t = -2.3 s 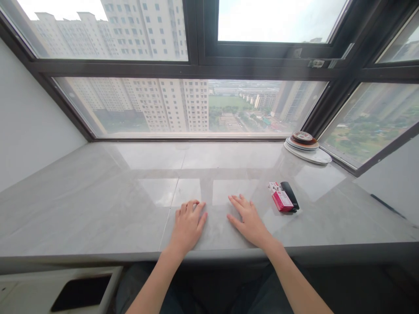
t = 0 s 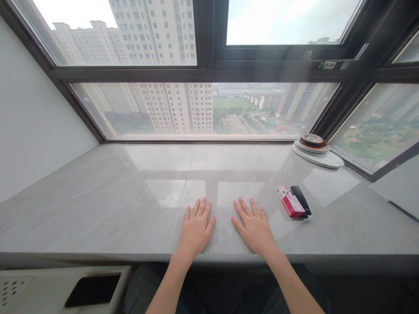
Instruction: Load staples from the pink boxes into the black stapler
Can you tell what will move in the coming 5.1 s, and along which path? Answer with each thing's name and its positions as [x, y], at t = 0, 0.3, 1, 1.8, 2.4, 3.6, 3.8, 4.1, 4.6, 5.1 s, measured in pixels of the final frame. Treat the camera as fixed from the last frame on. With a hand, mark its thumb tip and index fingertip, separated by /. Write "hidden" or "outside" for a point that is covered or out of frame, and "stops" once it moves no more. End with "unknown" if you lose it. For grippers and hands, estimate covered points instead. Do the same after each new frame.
black stapler: [302, 201] [302, 201] [302, 201] [227, 203] [241, 207] [242, 210] [230, 207] [219, 208] [235, 208] [234, 206]
pink staple box: [295, 204] [295, 204] [295, 204] [218, 206] [195, 196] [170, 214] stops
pink staple box: [293, 209] [293, 209] [256, 212] [218, 216] [198, 200] [185, 195] stops
pink staple box: [293, 214] [293, 214] [256, 216] [218, 219] [206, 210] [208, 212] [225, 226] [220, 228] [224, 224] [228, 225]
small white patterned box: [284, 191] [284, 191] [284, 191] [218, 193] [210, 187] stops

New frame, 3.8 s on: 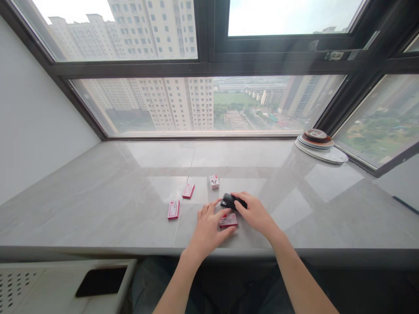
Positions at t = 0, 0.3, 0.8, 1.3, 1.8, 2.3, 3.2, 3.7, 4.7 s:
black stapler: [233, 202] [221, 203] [238, 203] [237, 202] [237, 202] [237, 202] [235, 201] [221, 200] [228, 200]
pink staple box: [228, 221] [223, 222] [227, 219] [231, 219] [222, 222] [223, 221] [230, 220] [230, 220] [194, 205]
left hand: [232, 226]/[230, 210] [227, 229]/[227, 209] [222, 227]/[222, 217] [220, 228]/[220, 219] [220, 229]/[222, 218] [219, 228]/[220, 219] [224, 216]/[225, 207] [233, 225]/[231, 216] [198, 203]/[195, 185]
right hand: [238, 201]/[231, 195] [216, 203]/[217, 200] [267, 200]/[259, 209] [241, 213]/[245, 219] [217, 203]/[218, 206] [228, 223]/[228, 226] [253, 195]/[250, 191] [221, 202]/[220, 198] [228, 199]/[226, 196]

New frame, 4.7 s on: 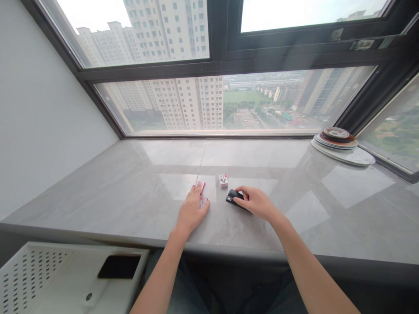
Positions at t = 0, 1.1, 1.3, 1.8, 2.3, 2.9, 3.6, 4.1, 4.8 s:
black stapler: [238, 200] [239, 201] [221, 201] [186, 199] stops
pink staple box: [201, 188] hidden hidden hidden hidden [173, 190] stops
pink staple box: [203, 202] hidden hidden hidden hidden [177, 205] stops
small white patterned box: [223, 181] [222, 188] [213, 190] [180, 191] stops
left hand: [207, 201]/[204, 183] [226, 197]/[229, 186] [214, 203]/[217, 192] [180, 198]/[185, 189] [176, 197]/[183, 189] [227, 216]/[229, 201] [233, 220]/[230, 199] unknown
right hand: [237, 199]/[236, 195] [240, 201]/[236, 198] [221, 202]/[217, 195] [187, 202]/[185, 191] [186, 200]/[183, 192] [248, 211]/[245, 197] [241, 218]/[241, 200] stops

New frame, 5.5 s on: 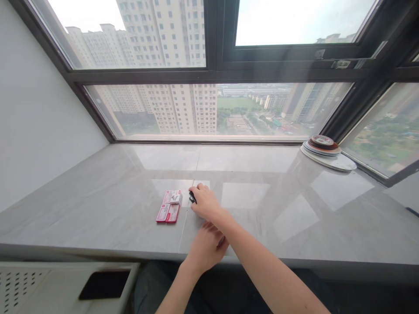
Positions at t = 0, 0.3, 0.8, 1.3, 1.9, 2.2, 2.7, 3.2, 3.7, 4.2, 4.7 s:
black stapler: [193, 197] [231, 204] [243, 202] [243, 202] [243, 202] [243, 202] [243, 202] [243, 202] [246, 211] stops
pink staple box: [173, 214] [173, 214] [173, 214] [181, 213] [241, 223] [235, 224] [240, 223] [242, 227] stops
left hand: [225, 237]/[233, 230] [227, 227]/[230, 214] [229, 224]/[228, 205] [190, 227]/[187, 213] [230, 230]/[231, 214] [229, 230]/[230, 212] [229, 230]/[229, 212] [225, 215]/[226, 212] [228, 221]/[226, 213] stops
right hand: [197, 203]/[191, 192] [227, 206]/[223, 196] [267, 190]/[260, 184] [271, 224]/[265, 218] [250, 218]/[254, 226] [244, 220]/[243, 224] [251, 219]/[249, 219] [241, 232]/[240, 221] [237, 214]/[234, 214] [235, 217]/[237, 217] [264, 204]/[259, 203]

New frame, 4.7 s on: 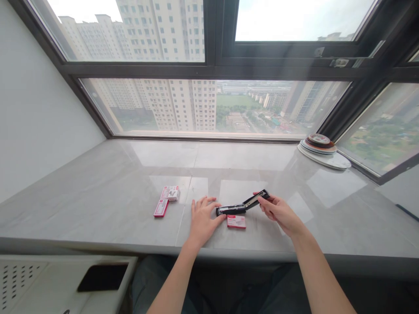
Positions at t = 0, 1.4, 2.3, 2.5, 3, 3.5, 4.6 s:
pink staple box: [161, 208] [161, 208] [193, 220] [221, 214] [229, 217] stops
pink staple box: [166, 193] [166, 193] [166, 193] [166, 193] [166, 193] [169, 212] [228, 214]
pink staple box: [236, 222] [227, 216] [231, 220] stops
left hand: [224, 216]/[223, 209] [223, 226]/[228, 203] [198, 229]/[196, 211] [222, 225]/[223, 208] [205, 202]/[206, 188] [169, 220]/[171, 206] [182, 190]/[180, 188]
right hand: [260, 199]/[256, 199] [238, 204]/[237, 200] [237, 205]/[237, 201] [237, 206]/[236, 201] [238, 206]/[237, 202] [237, 205]/[236, 202] [241, 220]/[248, 205]

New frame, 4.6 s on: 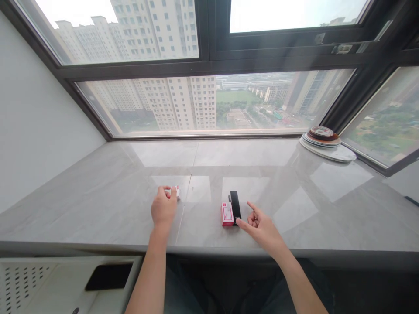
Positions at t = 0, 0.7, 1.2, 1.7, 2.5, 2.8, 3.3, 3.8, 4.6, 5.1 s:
black stapler: [235, 207] [235, 208] [260, 200] [307, 194] stops
pink staple box: [227, 222] [226, 223] [256, 216] [305, 209] [299, 205] stops
pink staple box: [227, 212] [226, 212] [256, 206] [303, 201] [300, 200] stops
pink staple box: [228, 225] [226, 225] [256, 218] [305, 211] [298, 210] stops
small white patterned box: [175, 192] [224, 196] [249, 191] [292, 184] stops
left hand: [180, 190]/[178, 188] [224, 195]/[226, 195] [251, 192]/[244, 184] [298, 182]/[281, 178] [216, 209]/[215, 197] [222, 207]/[219, 192] [221, 206]/[219, 192] [221, 206]/[219, 191] [225, 211]/[219, 193] [226, 211]/[221, 194]
right hand: [240, 218]/[247, 202] [231, 227]/[228, 208] [260, 220]/[257, 210] [305, 213]/[302, 207] [245, 214]/[243, 197] unknown

